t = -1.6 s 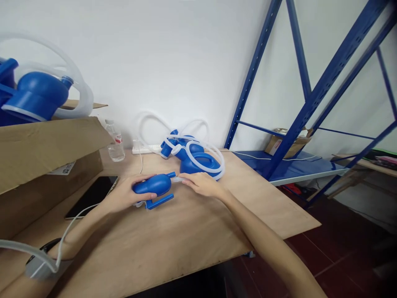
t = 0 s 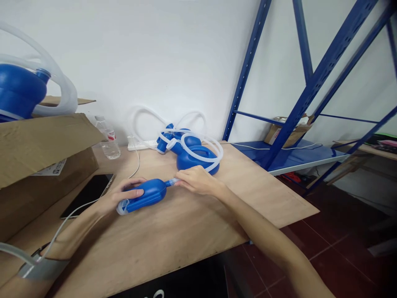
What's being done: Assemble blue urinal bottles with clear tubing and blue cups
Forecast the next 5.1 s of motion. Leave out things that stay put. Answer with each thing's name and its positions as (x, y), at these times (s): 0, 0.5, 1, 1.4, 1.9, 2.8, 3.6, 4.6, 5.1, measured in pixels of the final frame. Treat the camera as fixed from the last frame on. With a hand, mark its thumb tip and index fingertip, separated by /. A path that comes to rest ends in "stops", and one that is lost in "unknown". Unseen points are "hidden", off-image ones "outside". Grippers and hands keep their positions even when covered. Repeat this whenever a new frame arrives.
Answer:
blue cup with handle: (145, 195) (148, 196) (151, 195) (151, 194) (143, 187) (148, 187) (148, 188) (151, 188) (151, 187)
left hand: (145, 189)/(150, 185) (146, 192)/(150, 186) (152, 200)/(154, 184) (155, 201)/(155, 182) (143, 180)/(147, 179) (146, 183)/(148, 177) (152, 194)/(149, 177) (155, 194)/(152, 176) (150, 183)/(150, 177)
right hand: (174, 183)/(178, 182) (174, 185)/(179, 183) (173, 185)/(181, 187) (168, 185)/(175, 188) (203, 165)/(196, 159) (167, 179)/(163, 171) (159, 175)/(166, 175) (162, 171)/(161, 171) (165, 171)/(161, 171)

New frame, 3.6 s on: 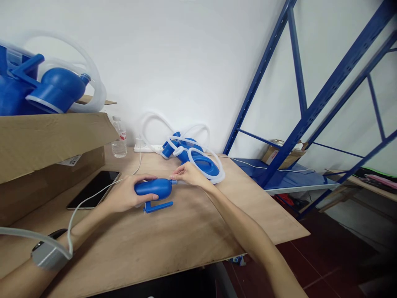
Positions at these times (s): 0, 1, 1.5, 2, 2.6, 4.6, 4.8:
blue cup with handle: (155, 190) (158, 190) (158, 189) (159, 190) (164, 185) (173, 215) (172, 212)
clear corrugated tubing: (207, 164) (207, 162) (210, 159) (208, 162) (212, 157) (210, 162) (212, 159)
left hand: (159, 195)/(156, 180) (162, 196)/(159, 179) (159, 184)/(156, 180) (163, 197)/(159, 180) (167, 187)/(161, 175) (188, 184)/(183, 191) (190, 182)/(181, 191)
right hand: (167, 178)/(172, 180) (169, 175)/(168, 175) (172, 175)/(168, 175) (172, 176)/(169, 179) (181, 178)/(169, 175) (179, 202)/(175, 175) (173, 198)/(172, 177)

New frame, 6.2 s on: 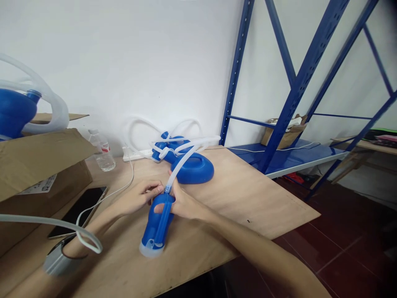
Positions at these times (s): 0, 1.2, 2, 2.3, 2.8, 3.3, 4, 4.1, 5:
blue cup with handle: (158, 222) (157, 226) (146, 231) (149, 229) (153, 226) (158, 220) (170, 217) (170, 216) (163, 201)
clear corrugated tubing: (191, 149) (187, 152) (194, 158) (196, 161) (193, 161) (187, 153) (178, 138) (179, 136) (185, 150)
left hand: (167, 188)/(161, 200) (164, 191)/(164, 200) (162, 194)/(165, 199) unknown
right hand: (154, 211)/(163, 173) (168, 197)/(162, 190) (167, 202)/(160, 192) (164, 203)/(161, 189) (160, 195)/(158, 179) (165, 183)/(151, 197) (155, 199)/(155, 195) unknown

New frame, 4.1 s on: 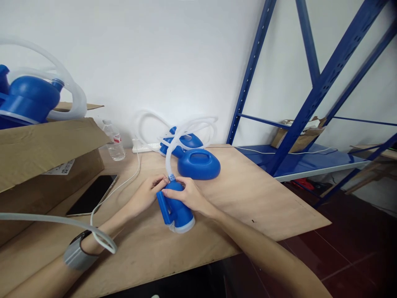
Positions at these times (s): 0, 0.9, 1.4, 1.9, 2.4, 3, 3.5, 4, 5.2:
blue cup with handle: (177, 207) (170, 193) (175, 187) (174, 183) (160, 170) (157, 184) (154, 191) (153, 193) (162, 180)
clear corrugated tubing: (189, 131) (194, 145) (204, 154) (203, 153) (194, 142) (197, 149) (196, 149) (198, 148) (201, 144)
left hand: (171, 178)/(168, 188) (169, 177)/(172, 174) (168, 198)/(177, 173) (167, 194)/(170, 175) (158, 173)/(154, 169) (140, 178)/(145, 169) (144, 195)/(137, 163) (123, 181)/(137, 161) (145, 174)/(152, 172)

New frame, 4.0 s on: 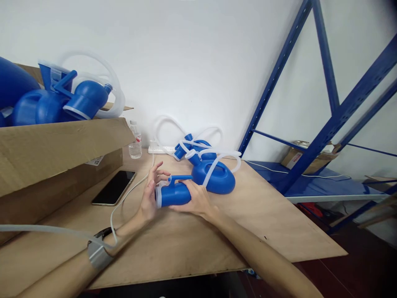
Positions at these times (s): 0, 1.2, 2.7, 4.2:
blue cup with handle: (174, 194) (183, 187) (182, 183) (175, 159)
clear corrugated tubing: (217, 157) (221, 154) (212, 152) (209, 147)
left hand: (154, 179)/(162, 162) (169, 175)/(172, 174) (167, 180)/(177, 176) (160, 167)/(155, 158)
right hand: (170, 207)/(176, 180) (177, 193)/(183, 172) (180, 194)/(186, 168) (197, 174)/(200, 157)

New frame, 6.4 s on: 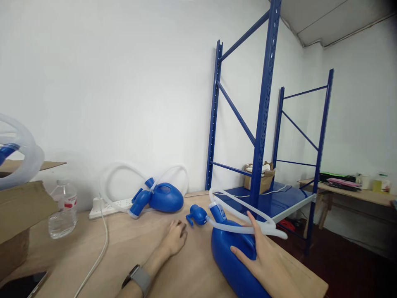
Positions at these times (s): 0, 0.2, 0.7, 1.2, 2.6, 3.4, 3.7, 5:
blue urinal bottle: (239, 258) (230, 241) (226, 226) (225, 228) (210, 205) stops
clear corrugated tubing: (245, 221) (236, 206) (233, 202) (236, 204) (220, 198) stops
blue urinal bottle: (166, 198) (166, 198) (166, 198) (166, 198) (161, 197) (180, 250) (175, 248) (174, 225)
blue cup with handle: (140, 202) (140, 202) (140, 202) (140, 202) (140, 202) (152, 243) hidden (141, 276)
clear corrugated tubing: (130, 182) (130, 182) (130, 182) (130, 182) (130, 182) (103, 218) (84, 221) (98, 235)
left hand: (187, 231)/(188, 224) (174, 246)/(177, 235) unknown
right hand: (236, 241)/(246, 211) (226, 217)/(232, 204) (229, 205)/(233, 204) (224, 207)/(233, 204) (139, 195)/(152, 183) (159, 228)/(159, 214) (153, 231)/(153, 210) (121, 274)/(138, 263)

